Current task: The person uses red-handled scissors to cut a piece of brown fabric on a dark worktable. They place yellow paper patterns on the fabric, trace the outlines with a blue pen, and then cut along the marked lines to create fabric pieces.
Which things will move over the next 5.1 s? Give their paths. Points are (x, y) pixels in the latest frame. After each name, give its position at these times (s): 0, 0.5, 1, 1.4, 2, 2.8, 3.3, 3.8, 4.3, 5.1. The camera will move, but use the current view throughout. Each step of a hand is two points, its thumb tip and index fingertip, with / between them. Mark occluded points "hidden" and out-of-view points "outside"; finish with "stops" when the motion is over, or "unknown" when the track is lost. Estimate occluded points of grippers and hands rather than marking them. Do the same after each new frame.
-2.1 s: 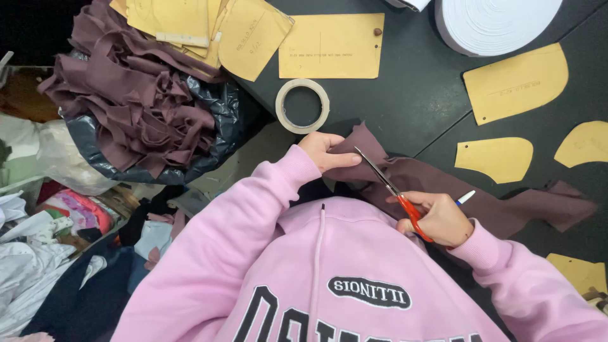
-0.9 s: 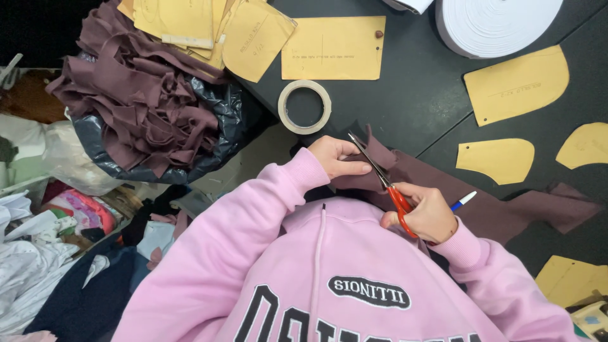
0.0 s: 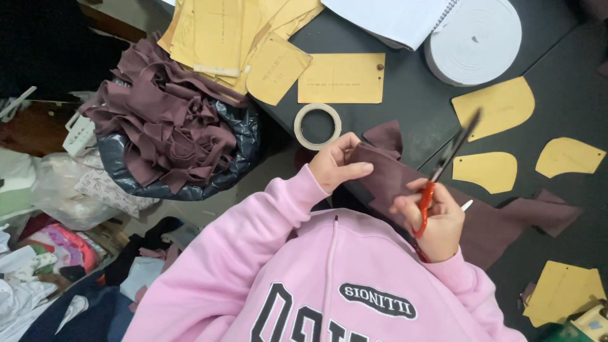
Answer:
red-handled scissors: (431, 184) (403, 219) (404, 215) (401, 215) (400, 214) (397, 205) (397, 198) (459, 178) (514, 160) (401, 222)
long brown fabric piece: (470, 219) (457, 211) (446, 209) (447, 211) (453, 213) (454, 212) (457, 209) (466, 219) stops
small rounded brown fabric piece: hidden hidden hidden hidden hidden hidden hidden (391, 189) (375, 138) (367, 94)
left hand: (368, 168)/(365, 156) (373, 178)/(377, 164) (371, 174)/(371, 165) (374, 174)/(373, 169) (376, 172)/(377, 169) (380, 182)/(385, 172) (382, 188)/(387, 177) (370, 178)/(374, 161) (371, 139)/(371, 127) (356, 110)/(365, 88)
right hand: (402, 200)/(411, 187) (388, 261)/(389, 215) (389, 252)/(396, 222) (385, 252)/(394, 215) (384, 247)/(391, 212) (380, 237)/(393, 205) (379, 231)/(396, 202) (403, 205)/(432, 189) (461, 176)/(482, 163) (422, 264)/(379, 237)

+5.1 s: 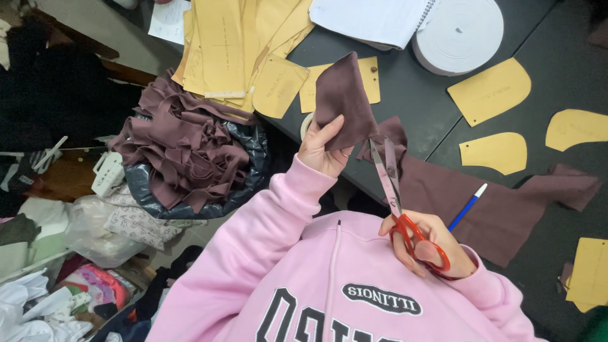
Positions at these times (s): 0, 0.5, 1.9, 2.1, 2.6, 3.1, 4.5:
red-handled scissors: (397, 211) (397, 213) (401, 195) (403, 198) (420, 203) (465, 205) (493, 250)
small rounded brown fabric piece: (344, 103) (343, 105) (366, 135) (368, 138) (393, 158) (430, 169) hidden
left hand: (337, 118)/(341, 98) (335, 121)/(339, 101) (368, 163)/(371, 129) (368, 163)/(373, 129) (387, 181)/(398, 151) (421, 184)/(437, 159) (399, 121)/(402, 113)
right hand: (422, 244)/(382, 232) (429, 246)/(382, 235) (436, 242)/(374, 204) (398, 228)/(382, 208) (407, 231)/(391, 210) (460, 240)/(426, 214) (469, 253)/(480, 253)

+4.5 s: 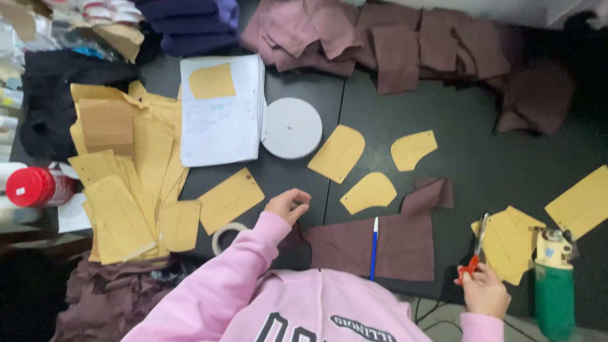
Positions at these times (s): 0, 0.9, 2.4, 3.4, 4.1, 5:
blue pen with white cap: (374, 247) (382, 253) (444, 283) (393, 192) (413, 250) (422, 245)
long brown fabric piece: (382, 245) (361, 251) (383, 246) (366, 245) (400, 229) (359, 244)
small curved yellow pattern: (370, 193) (370, 193) (370, 193) (367, 203) (379, 244) (378, 230)
left hand: (306, 206)/(306, 198) (318, 282)/(318, 277) (319, 264)/(324, 263) (332, 216)/(321, 206) (345, 233)/(331, 220) (308, 220)/(296, 207)
right hand: (461, 271)/(472, 265) (384, 250)/(389, 244) (426, 277)/(443, 274) (377, 204)/(397, 186) (406, 251)/(411, 245) (410, 231)/(422, 228)

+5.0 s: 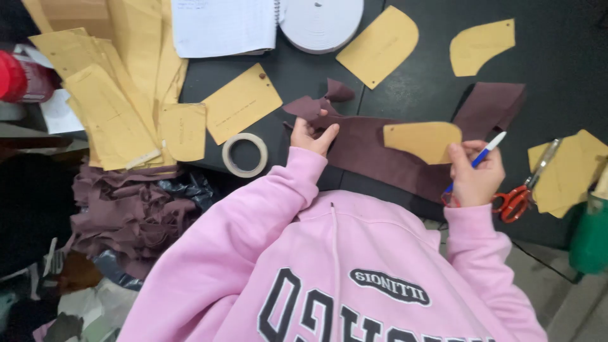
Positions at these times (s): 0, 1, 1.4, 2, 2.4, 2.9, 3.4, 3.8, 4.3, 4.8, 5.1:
blue pen with white cap: (479, 160) (479, 174) (453, 173) (424, 145) (424, 147) (456, 130) (380, 133) (379, 116) (414, 132) (438, 159) (415, 172)
long brown fabric piece: (394, 157) (428, 138) stops
yellow pattern with rounded corner: (183, 131) (190, 132) (378, 152) (386, 143) (381, 137) (370, 134) (358, 128) (354, 135) (360, 136) (366, 134) (368, 134)
small curved yellow pattern: (424, 141) (419, 81) stops
left hand: (336, 127)/(323, 111) (189, 148)/(170, 143) (340, 138)/(340, 124) (322, 111)/(323, 105) (371, 169)/(386, 156) (374, 170)/(388, 152) (376, 173)/(384, 163) (377, 172)/(380, 163) (376, 168)/(388, 150) (374, 166)/(390, 147) (375, 163)/(382, 152)
right hand: (455, 147)/(470, 145) (469, 172)/(470, 169) (444, 161)/(442, 157) (403, 148)/(411, 144) (404, 147)/(413, 143) (471, 119)/(442, 129) (361, 144)/(360, 136) (358, 128)/(358, 124) (390, 130)/(391, 126) (417, 147)/(420, 144) (407, 156)/(412, 150)

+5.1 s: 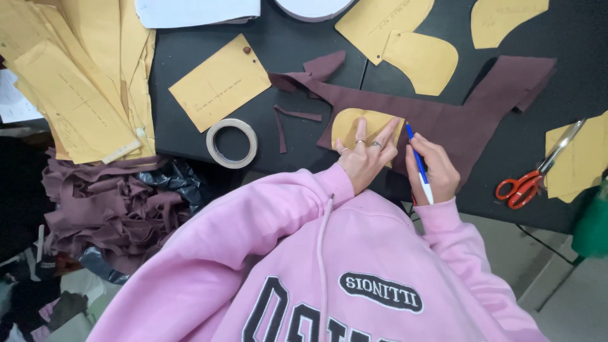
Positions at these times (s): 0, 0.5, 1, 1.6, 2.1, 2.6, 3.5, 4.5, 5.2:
blue pen with white cap: (419, 162) (407, 215) (481, 194) (479, 183) (476, 183) (477, 181) (471, 181) (460, 197) (495, 213)
yellow pattern with rounded corner: (367, 134) (382, 143) (401, 170) stops
small curved yellow pattern: (422, 61) (422, 61) (422, 61) (427, 175) (427, 171) (427, 172) (421, 163) (429, 169) (427, 175)
left hand: (376, 150)/(383, 138) (377, 149)/(388, 138) (392, 51)/outside (408, 161)/(411, 143) (392, 123)/(399, 118) (367, 124)/(375, 119) (385, 140)/(387, 138) (389, 150)/(384, 146) (474, 32)/outside
right hand: (410, 145)/(416, 139) (394, 194)/(399, 191) (472, 199)/(462, 188) (448, 182)/(459, 172) (445, 180)/(459, 174) (445, 179)/(459, 173) (441, 174)/(452, 171) (465, 190)/(458, 184) (493, 199)/(500, 187)

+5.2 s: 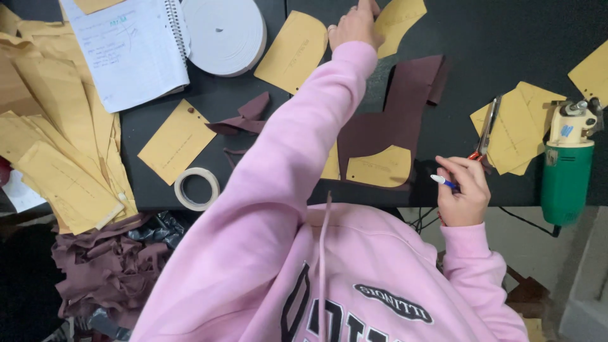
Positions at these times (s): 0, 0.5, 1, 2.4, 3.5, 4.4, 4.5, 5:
blue pen with white cap: (447, 182) (424, 121) (422, 120) (416, 133) (438, 116) (368, 147) (367, 143) (387, 143)
small curved yellow pattern: (381, 167) (381, 167) (381, 167) (378, 165) (379, 165) (355, 162) stops
small curved yellow pattern: (399, 23) (375, 131) (374, 131) (367, 124) stops
left hand: (379, 36)/(366, 6) (361, 131)/(355, 120) (357, 131)/(352, 115) (346, 173)/(345, 160) (388, 206)/(391, 173) (390, 195)/(396, 171) stops
right hand: (442, 171)/(441, 158) (408, 129)/(413, 120) (403, 132)/(408, 126) (399, 154)/(407, 143) (424, 126)/(421, 131) (353, 163)/(353, 159) (351, 159)/(352, 156) (365, 151)/(365, 146)

